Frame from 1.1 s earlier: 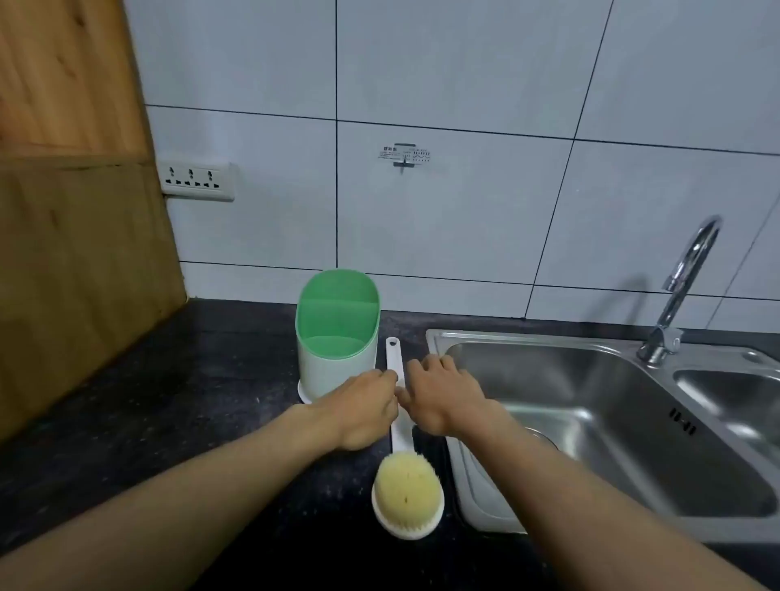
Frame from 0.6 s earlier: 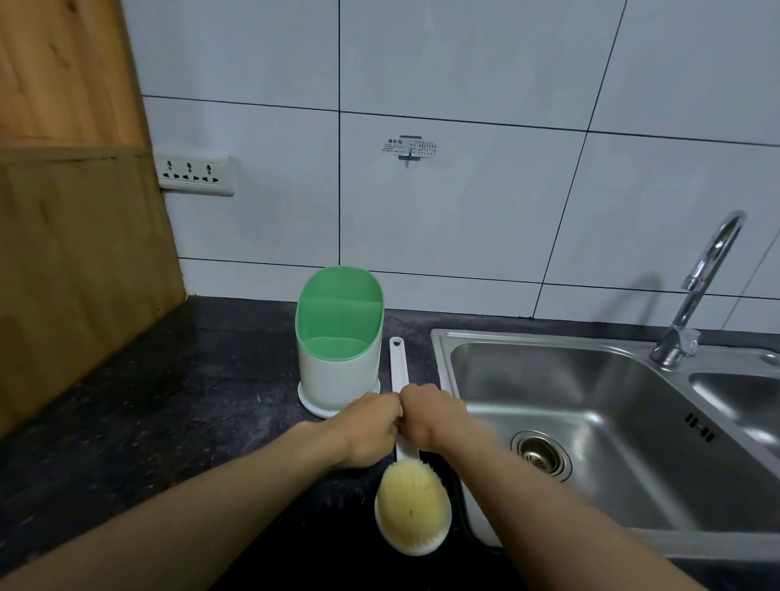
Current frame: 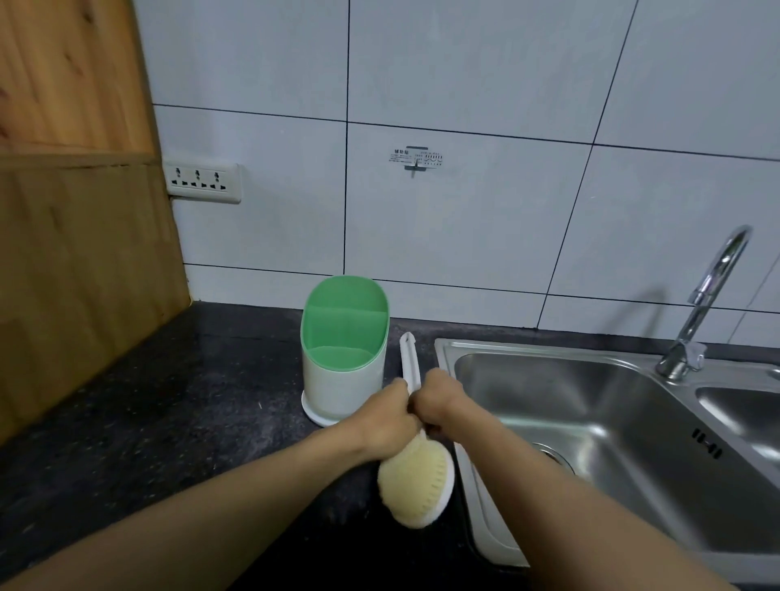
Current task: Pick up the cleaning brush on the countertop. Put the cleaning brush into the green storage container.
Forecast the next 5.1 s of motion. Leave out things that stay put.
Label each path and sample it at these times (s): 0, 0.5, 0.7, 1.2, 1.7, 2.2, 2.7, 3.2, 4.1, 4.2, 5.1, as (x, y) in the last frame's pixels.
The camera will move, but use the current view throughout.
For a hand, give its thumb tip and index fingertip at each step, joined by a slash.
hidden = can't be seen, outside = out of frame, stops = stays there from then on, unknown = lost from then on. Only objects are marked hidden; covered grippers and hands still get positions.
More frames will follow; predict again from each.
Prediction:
white long-handled brush with yellow bristles: (416, 420) (403, 264) (403, 216) (405, 168) (393, 190) (386, 211) (379, 233) (380, 239) (375, 255) (374, 255) (380, 269)
left hand: (409, 419)/(412, 405) (409, 287)/(402, 299) (384, 258)/(380, 270) (367, 229)/(365, 234) (362, 259)/(361, 264) (359, 276)/(360, 276) (356, 290)/(367, 262) (372, 252)/(376, 259) (363, 270)/(364, 277) (365, 271)/(367, 276) (372, 286)/(379, 266)
right hand: (406, 401)/(411, 403) (413, 260)/(411, 254) (415, 222)/(412, 218) (406, 182)/(401, 187) (398, 212)/(389, 201) (387, 199)/(390, 204) (377, 218)/(382, 228) (381, 230)/(380, 238) (380, 249)/(373, 256) (380, 250)/(375, 258) (380, 270)/(379, 275)

